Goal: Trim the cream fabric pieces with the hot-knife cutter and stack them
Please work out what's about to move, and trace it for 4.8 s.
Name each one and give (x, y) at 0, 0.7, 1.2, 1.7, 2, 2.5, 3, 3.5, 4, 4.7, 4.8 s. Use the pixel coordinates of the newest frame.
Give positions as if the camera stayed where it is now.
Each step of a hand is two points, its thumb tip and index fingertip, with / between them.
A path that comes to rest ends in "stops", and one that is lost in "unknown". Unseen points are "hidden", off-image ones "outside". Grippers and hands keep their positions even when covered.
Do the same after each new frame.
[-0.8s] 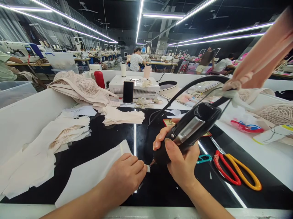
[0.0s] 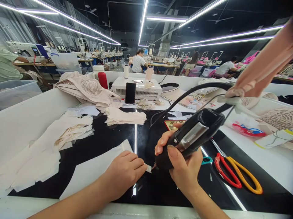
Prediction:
black hot-knife cutter: (191, 136) (196, 138) (194, 129) (176, 127) (184, 128) (185, 130) (177, 133) (184, 136) (187, 132) (179, 123) (178, 123)
cream fabric piece: (99, 168) (102, 165) (101, 167) (101, 167) (102, 167) (102, 167) (102, 168) (102, 167) (105, 168) (129, 183) (128, 183)
left hand: (144, 166)/(145, 169) (138, 164)/(142, 167) (139, 165)/(141, 169) (140, 164)/(140, 170) (139, 164)/(138, 171) (138, 164)/(137, 171) (141, 166)/(142, 168) (138, 165)/(138, 171) (137, 160)/(140, 161) (135, 168)/(134, 164) (139, 170)/(140, 160)
right hand: (167, 142)/(175, 129) (169, 146)/(177, 129) (168, 136)/(176, 123) (154, 133)/(163, 121) (162, 133)/(171, 121) (162, 134)/(170, 123) (154, 138)/(163, 125) (161, 142)/(171, 128) (164, 137)/(173, 126) (160, 125)/(169, 117) (159, 125)/(167, 118)

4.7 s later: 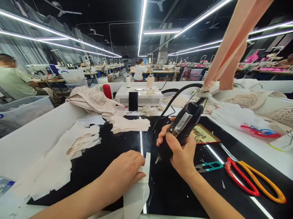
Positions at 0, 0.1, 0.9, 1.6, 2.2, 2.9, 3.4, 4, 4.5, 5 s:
black hot-knife cutter: (181, 128) (180, 128) (167, 129) (167, 133) (167, 133) (168, 139) (168, 138) (176, 141) (183, 140) (190, 145)
cream fabric piece: (137, 192) (137, 192) (131, 191) (130, 193) (130, 193) (130, 195) (130, 195) (124, 193) (125, 193) (127, 195)
left hand: (142, 176)/(142, 172) (146, 178)/(147, 168) (142, 186)/(139, 171) (141, 185)/(140, 171) (141, 184)/(141, 171) (141, 186)/(145, 170) (142, 182)/(141, 169) (124, 177)/(135, 181) (133, 162)/(140, 161) (132, 165)/(137, 168)
right hand: (163, 131)/(171, 123) (161, 131)/(169, 124) (151, 132)/(158, 131) (150, 138)/(157, 136) (150, 138)/(156, 136) (149, 144)/(155, 137) (149, 142)/(156, 137) (156, 145)/(165, 133) (163, 147)/(169, 134) (168, 153)/(172, 139)

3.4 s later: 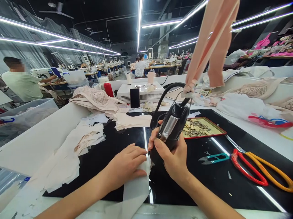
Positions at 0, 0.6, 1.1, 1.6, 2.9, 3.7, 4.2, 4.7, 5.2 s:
black hot-knife cutter: (170, 131) (179, 133) (185, 132) (193, 137) (155, 117) (164, 120) (172, 121) (166, 124) (172, 126)
cream fabric piece: (136, 187) (130, 186) (132, 185) (133, 187) (140, 184) (137, 186) stops
left hand: (147, 175)/(146, 163) (130, 171)/(140, 174) (138, 156)/(145, 156) (136, 160)/(142, 163) (138, 166)/(144, 165) (138, 164)/(142, 166) (141, 169)/(147, 171) stops
right hand: (151, 136)/(159, 131) (159, 139)/(167, 126) (165, 139)/(171, 127) (171, 145)/(175, 131) (141, 124)/(148, 116) (148, 126)/(156, 118) (154, 129)/(161, 119) (148, 131)/(156, 120) (154, 134)/(160, 123)

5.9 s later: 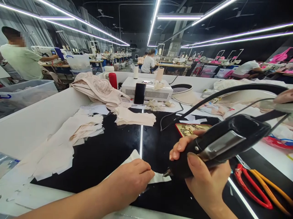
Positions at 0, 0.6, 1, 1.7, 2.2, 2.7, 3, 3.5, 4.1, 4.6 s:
black hot-knife cutter: (221, 145) (223, 146) (206, 140) (201, 133) (210, 131) (218, 129) (218, 129) (218, 129) (218, 129) (209, 130)
cream fabric piece: (128, 176) (124, 174) (124, 174) (131, 171) (135, 179) (122, 169) (121, 170) (121, 173) (129, 198) (132, 184)
left hand: (144, 178)/(153, 180) (148, 183)/(155, 181) (148, 181)/(155, 181) (143, 176)/(150, 172) (146, 168)/(144, 168) (138, 150)/(138, 142) (136, 151)/(137, 139) (133, 157)/(138, 141) outside/(162, 177) (141, 165)/(157, 165)
right hand: (186, 150)/(195, 136) (186, 150)/(196, 136) (174, 145)/(183, 133) (173, 139)/(183, 127) unknown

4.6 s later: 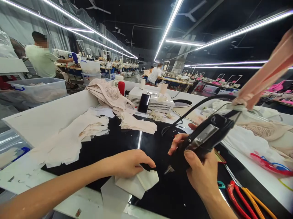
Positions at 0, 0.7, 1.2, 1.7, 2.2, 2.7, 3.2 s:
black hot-knife cutter: (202, 140) (188, 141) (197, 153) (201, 149) (192, 144) (200, 152) (200, 153)
left hand: (140, 169)/(155, 170) (132, 189)/(141, 196) (124, 188)/(134, 196) (131, 189)/(135, 195) (127, 177)/(136, 180) (134, 183)/(140, 183) (134, 185)/(140, 182)
right hand: (182, 147)/(187, 129) (168, 145)/(174, 133) (175, 155)/(180, 143) (177, 150)/(183, 139) (163, 149)/(175, 133) (169, 154)/(179, 141) (168, 155)/(177, 143)

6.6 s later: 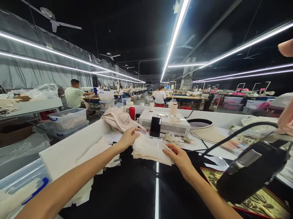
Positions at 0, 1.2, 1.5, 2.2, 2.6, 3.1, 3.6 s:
cream fabric piece: (152, 148) (150, 154) stops
cream fabric piece: hidden (85, 174) (85, 174) (85, 174) (87, 173) (130, 190) (131, 199)
right hand: (162, 148)/(162, 148) (157, 171)/(151, 170) (154, 178)/(147, 177) (144, 190)/(140, 192) (132, 190)/(131, 185) (133, 177)/(130, 183) (134, 190)/(134, 190)

